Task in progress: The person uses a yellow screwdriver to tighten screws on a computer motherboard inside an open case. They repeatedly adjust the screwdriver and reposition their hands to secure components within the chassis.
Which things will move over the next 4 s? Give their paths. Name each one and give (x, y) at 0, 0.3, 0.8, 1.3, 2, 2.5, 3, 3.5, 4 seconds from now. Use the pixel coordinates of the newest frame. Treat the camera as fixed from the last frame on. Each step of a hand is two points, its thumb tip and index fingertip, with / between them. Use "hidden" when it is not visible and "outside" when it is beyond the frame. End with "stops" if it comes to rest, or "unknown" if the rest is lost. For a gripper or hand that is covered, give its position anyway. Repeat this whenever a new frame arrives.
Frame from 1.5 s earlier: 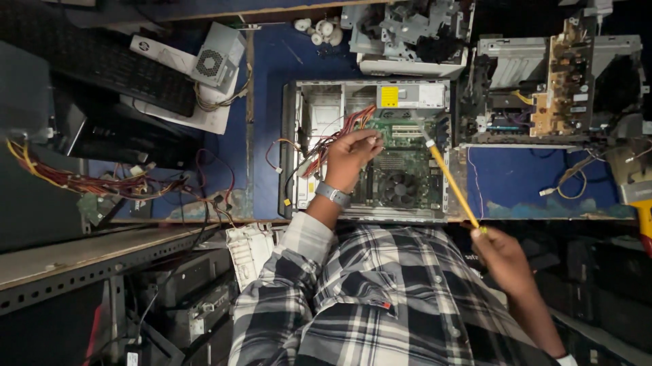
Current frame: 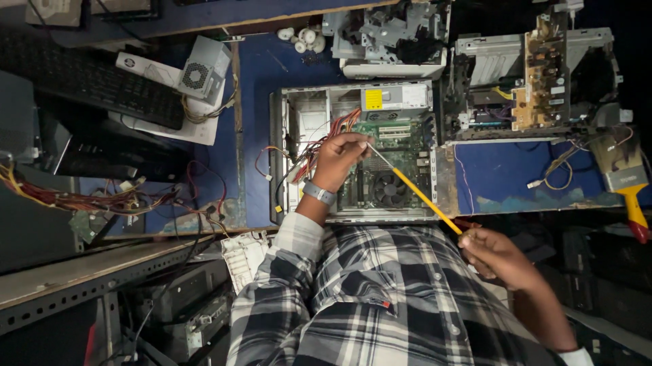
yellow screwdriver: (428, 202) (440, 202) (460, 195) (489, 147) (469, 129) (463, 126) (462, 125) (458, 125) (452, 119)
left hand: (362, 144)/(366, 138) (365, 146)/(368, 134) (379, 148)/(382, 137) (371, 187)/(373, 177) (369, 186)/(369, 176) stops
right hand: (469, 241)/(465, 247) (472, 241)/(471, 232) (500, 231)/(503, 226) (517, 161)/(541, 161) (504, 132)/(505, 132) (502, 127)/(502, 125) (502, 124)/(505, 124) (494, 122)/(487, 117) (485, 114)/(492, 111)

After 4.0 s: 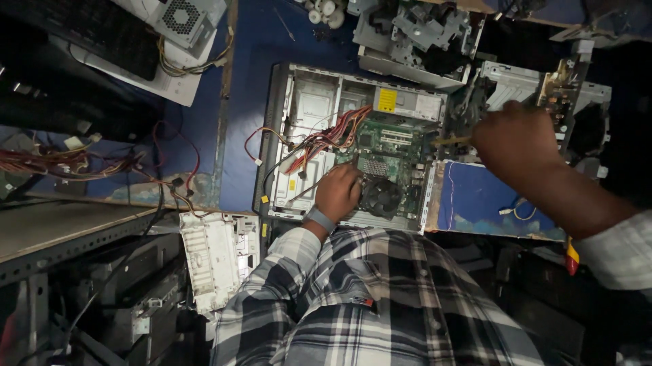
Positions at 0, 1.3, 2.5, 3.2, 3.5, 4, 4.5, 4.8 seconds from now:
yellow screwdriver: (461, 140) (458, 144) (447, 140) (450, 158) (421, 193) (402, 188) (386, 180) (407, 177)
left hand: (357, 182)/(360, 174) (355, 181)/(358, 174) (357, 181)/(358, 175) (354, 189)/(361, 176) (353, 198)/(357, 189) (356, 196)/(358, 190) (377, 194)/(385, 173) (392, 181)/(394, 168)
right hand: (494, 144)/(500, 143) (472, 154)/(491, 144) (469, 147)/(476, 144) (475, 174)/(496, 177) (438, 205)/(466, 208) (437, 191)/(450, 196) (411, 178)/(403, 179) (444, 154)/(427, 165)

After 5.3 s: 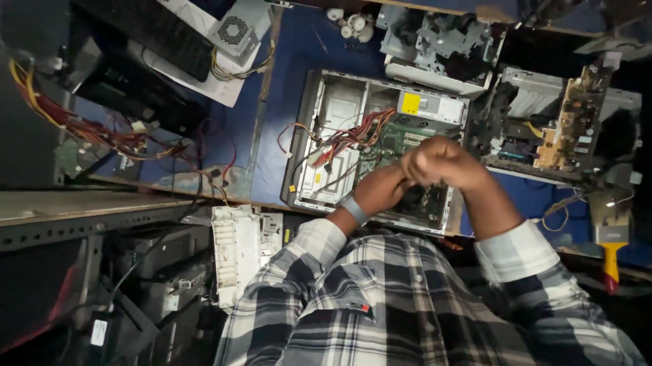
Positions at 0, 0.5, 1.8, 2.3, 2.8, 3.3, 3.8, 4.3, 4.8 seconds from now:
yellow screwdriver: (410, 175) (397, 182) hidden hidden hidden hidden hidden (397, 193) (450, 211)
left hand: (406, 183)/(411, 172) (399, 183)/(400, 174) (394, 177)/(395, 171) (393, 177)/(392, 168) (391, 175)/(389, 167) (392, 178)/(393, 171) (388, 180)/(388, 170) (397, 195)/(394, 181) (436, 221)/(439, 209)
right hand: (423, 156)/(436, 177) (420, 168)/(428, 186) (432, 189)/(415, 177) (427, 188)/(413, 178) (428, 185)/(421, 173) (431, 191)/(412, 177) (414, 185)/(416, 165) (423, 208)/(416, 183) (466, 235)/(468, 202)

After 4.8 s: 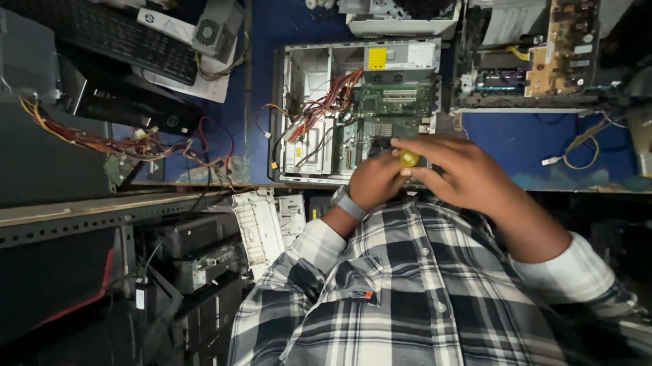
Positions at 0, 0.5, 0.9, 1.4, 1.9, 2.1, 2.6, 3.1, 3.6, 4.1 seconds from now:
yellow screwdriver: (407, 159) (408, 156) (415, 175) (414, 182) (406, 189) (411, 192) (426, 202) (427, 185) hidden hidden
left hand: (411, 174)/(412, 160) (409, 171)/(406, 158) (406, 181)/(411, 171) (403, 182)/(408, 172) (399, 187)/(403, 178) (407, 186)/(408, 176) (396, 170)/(393, 163) (404, 185)/(410, 178) (404, 180)/(409, 172) (406, 185)/(408, 174)
right hand: (407, 177)/(395, 141) (406, 172)/(397, 141) (397, 177)/(406, 182) (394, 179)/(403, 183) (382, 221)/(395, 186) (406, 213)/(429, 209) (408, 203)/(419, 208) (409, 204)/(418, 190) (408, 159)/(419, 179) (414, 190)/(433, 196)

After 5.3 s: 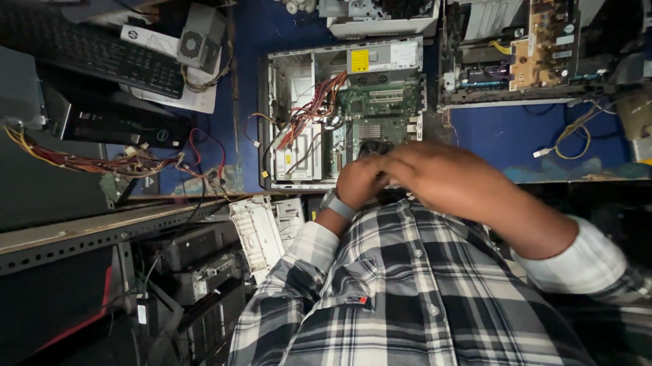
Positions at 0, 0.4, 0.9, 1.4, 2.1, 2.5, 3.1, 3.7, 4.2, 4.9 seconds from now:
yellow screwdriver: hidden hidden hidden (394, 166) (406, 170) (403, 176) (416, 177) (416, 181) (427, 174) (416, 178)
left hand: (389, 176)/(391, 163) (386, 181)/(391, 173) (384, 177)/(389, 168) (391, 179)/(391, 165) (396, 180)/(398, 168) (399, 179)/(403, 165) (400, 180)/(406, 169) (406, 181)/(420, 173) (404, 178)/(425, 169) (402, 177)/(416, 169)
right hand: (393, 181)/(380, 162) (411, 193)/(378, 176) (408, 186)/(394, 171) (388, 185)/(410, 164) (385, 177)/(415, 168) (393, 181)/(415, 171) (390, 173)/(422, 171) (388, 188)/(404, 164) (401, 177)/(429, 168) (407, 195)/(396, 169)

